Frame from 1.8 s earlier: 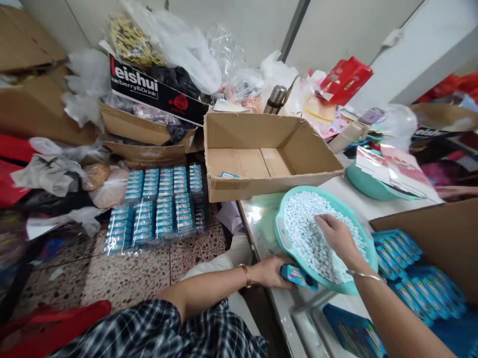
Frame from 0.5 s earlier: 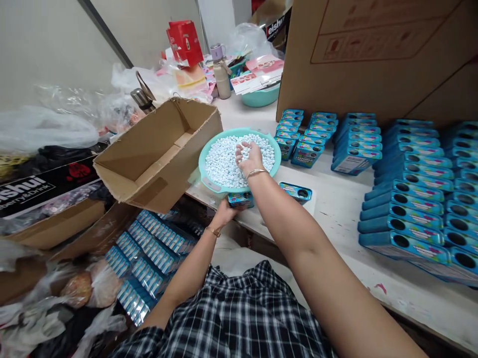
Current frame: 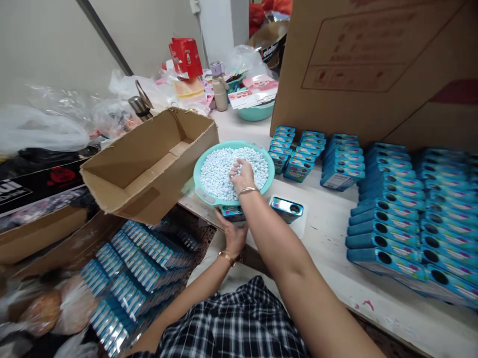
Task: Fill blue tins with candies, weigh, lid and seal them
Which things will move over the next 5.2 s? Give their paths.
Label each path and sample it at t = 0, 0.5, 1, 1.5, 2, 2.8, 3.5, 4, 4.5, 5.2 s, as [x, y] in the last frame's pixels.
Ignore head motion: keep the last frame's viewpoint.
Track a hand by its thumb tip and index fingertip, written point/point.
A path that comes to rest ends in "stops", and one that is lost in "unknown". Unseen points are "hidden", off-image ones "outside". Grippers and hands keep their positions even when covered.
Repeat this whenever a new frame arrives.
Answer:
blue candy tin: [286, 208] [286, 208] [286, 208] [292, 205] [289, 202] [289, 202] [288, 202] [284, 189] [240, 160] [261, 161]
handful of white candies: [238, 169] [233, 164] [341, 187] [347, 201] [340, 196] [338, 194] [330, 193] [331, 204] [267, 159] [269, 169]
right hand: [240, 158]/[240, 160] [239, 152]/[235, 152] [350, 166]/[345, 169] [359, 184]/[355, 187] [351, 178]/[342, 182] [354, 174]/[340, 180] [347, 173]/[334, 179] [337, 186]/[334, 191] [275, 148]/[269, 151] [275, 159]/[275, 158]

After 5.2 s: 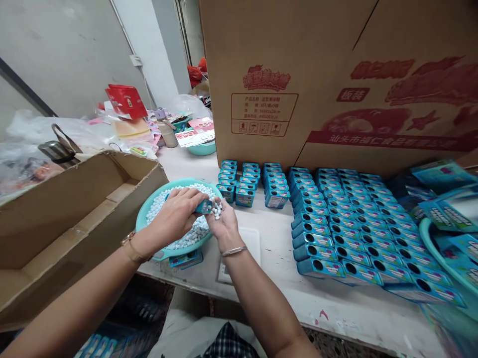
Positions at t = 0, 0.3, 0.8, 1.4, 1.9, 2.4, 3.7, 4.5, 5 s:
blue candy tin: [203, 207] [207, 208] [228, 218] [243, 235] stops
handful of white candies: [217, 209] [220, 211] [265, 221] [288, 234] [288, 231] [284, 231] [257, 216] [286, 222] [268, 220]
left hand: [198, 210]/[210, 203] [202, 212]/[212, 202] [231, 225]/[228, 206] [229, 237]/[220, 203] [197, 250]/[187, 225] [209, 257]/[202, 232] [247, 243]/[244, 218] [224, 243]/[217, 219] [233, 249]/[227, 225]
right hand: [220, 198]/[219, 198] [225, 200]/[223, 199] [266, 206]/[265, 207] [291, 222]/[288, 220] [290, 221]/[285, 219] [284, 217]/[281, 218] [263, 201]/[257, 206] [289, 208]/[283, 212] [273, 203]/[266, 209]

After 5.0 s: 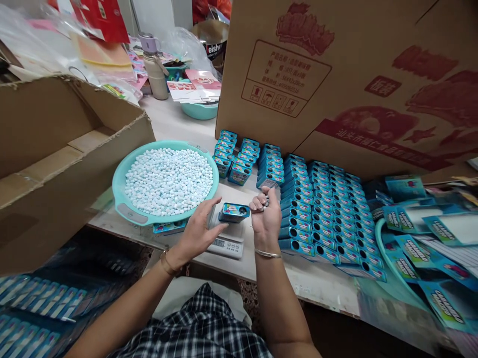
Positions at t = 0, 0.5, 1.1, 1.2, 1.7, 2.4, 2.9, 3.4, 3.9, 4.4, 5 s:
blue candy tin: [235, 213] [235, 213] [235, 213] [235, 213] [235, 213] [249, 212] [249, 208] [237, 211] [237, 211] [244, 214] [255, 195]
handful of white candies: [265, 201] [258, 198] [260, 195] [260, 196] [288, 213] [257, 216] [266, 216] [280, 219] [279, 218] [273, 221] [281, 225]
left hand: [225, 223]/[223, 199] [225, 225]/[223, 201] [225, 225]/[223, 201] [225, 225]/[223, 201] [219, 219]/[214, 195] [246, 216]/[259, 201] [245, 212]/[247, 198] [229, 215]/[225, 184] [234, 214]/[234, 187] [239, 221]/[249, 206] [251, 199]/[262, 192]
right hand: [275, 185]/[266, 190] [266, 183]/[257, 187] [269, 180]/[259, 185] [272, 180]/[262, 185] [296, 201]/[291, 203] [267, 205]/[266, 206] [273, 208]/[272, 207] [287, 211]/[286, 209] [285, 211]/[284, 208] [278, 211]/[277, 209] [284, 214]/[281, 213]

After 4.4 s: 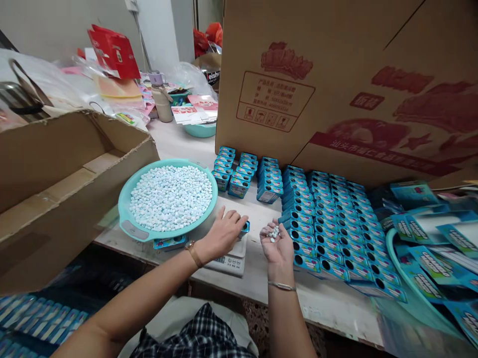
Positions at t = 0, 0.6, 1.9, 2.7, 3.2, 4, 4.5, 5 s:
blue candy tin: [242, 228] [253, 208] [261, 213] stops
blue candy tin: [170, 242] [170, 242] [170, 242] [175, 265] [229, 230] [226, 238] stops
handful of white candies: [273, 234] [280, 238] [265, 239] [261, 246] [269, 251] [266, 258] stops
left hand: [238, 235]/[247, 219] [249, 212]/[259, 205] [174, 275]/[156, 255] [185, 266]/[178, 254] [234, 238]/[231, 227] [203, 281]/[197, 256] [202, 278]/[199, 256] [206, 276]/[203, 255]
right hand: [277, 223]/[277, 221] [282, 226]/[279, 226] [264, 226]/[261, 228] [260, 234]/[259, 234] [271, 235]/[269, 234] [264, 249]/[264, 234] [276, 256]/[270, 241] [275, 253]/[270, 242]

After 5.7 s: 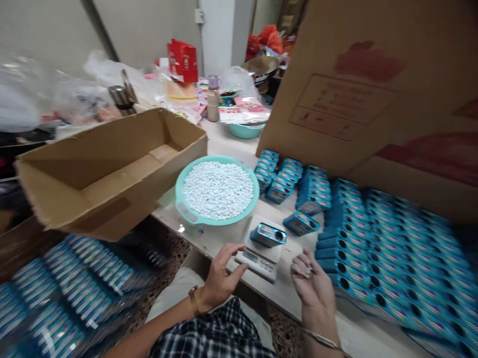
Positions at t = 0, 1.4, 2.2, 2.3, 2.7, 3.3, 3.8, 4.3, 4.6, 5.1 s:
blue candy tin: [268, 236] [277, 232] [277, 230] [277, 230] [277, 230] [292, 242] [304, 247] [289, 234] [275, 228] [276, 229]
handful of white candies: [308, 271] [314, 267] [317, 266] [318, 265] [318, 266] [304, 256] [303, 251] [307, 254] [317, 260] [319, 263]
left hand: [246, 264]/[246, 247] [282, 241]/[288, 223] [259, 227]/[259, 209] [256, 225]/[256, 207] [264, 232]/[265, 213] [283, 243]/[302, 231] [289, 241]/[320, 237] [284, 239]/[287, 226] [273, 237]/[272, 217] [253, 225]/[254, 210]
right hand: [306, 253]/[309, 253] [319, 248]/[316, 248] [323, 250]/[321, 249] [325, 250]/[321, 250] [323, 246]/[317, 245] [314, 239]/[310, 242] [307, 234]/[301, 235] [317, 237]/[313, 240] [321, 242]/[319, 244] [325, 246]/[323, 247]

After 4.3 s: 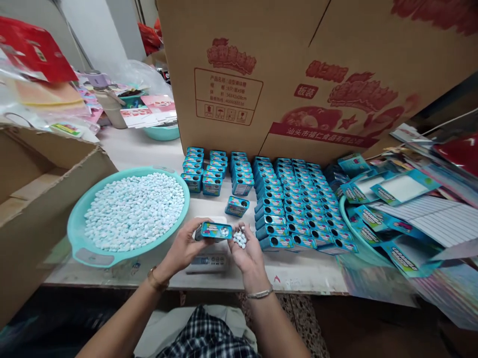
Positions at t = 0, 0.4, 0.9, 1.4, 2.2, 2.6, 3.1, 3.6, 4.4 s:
blue candy tin: [215, 232] [207, 230] [202, 232] [202, 232] [226, 227] [223, 225] [206, 233] stops
handful of white candies: [240, 239] [248, 239] [252, 241] [248, 236] [241, 228] [238, 227] hidden hidden hidden
left hand: [214, 238]/[214, 223] [207, 239]/[204, 219] [175, 242]/[175, 223] [187, 244]/[187, 227] [219, 234]/[225, 213] [218, 232]/[224, 213] [201, 241]/[197, 219] [172, 255]/[173, 241] [171, 262]/[174, 250]
right hand: [243, 220]/[242, 224] [247, 222]/[246, 224] [252, 224]/[252, 224] unknown

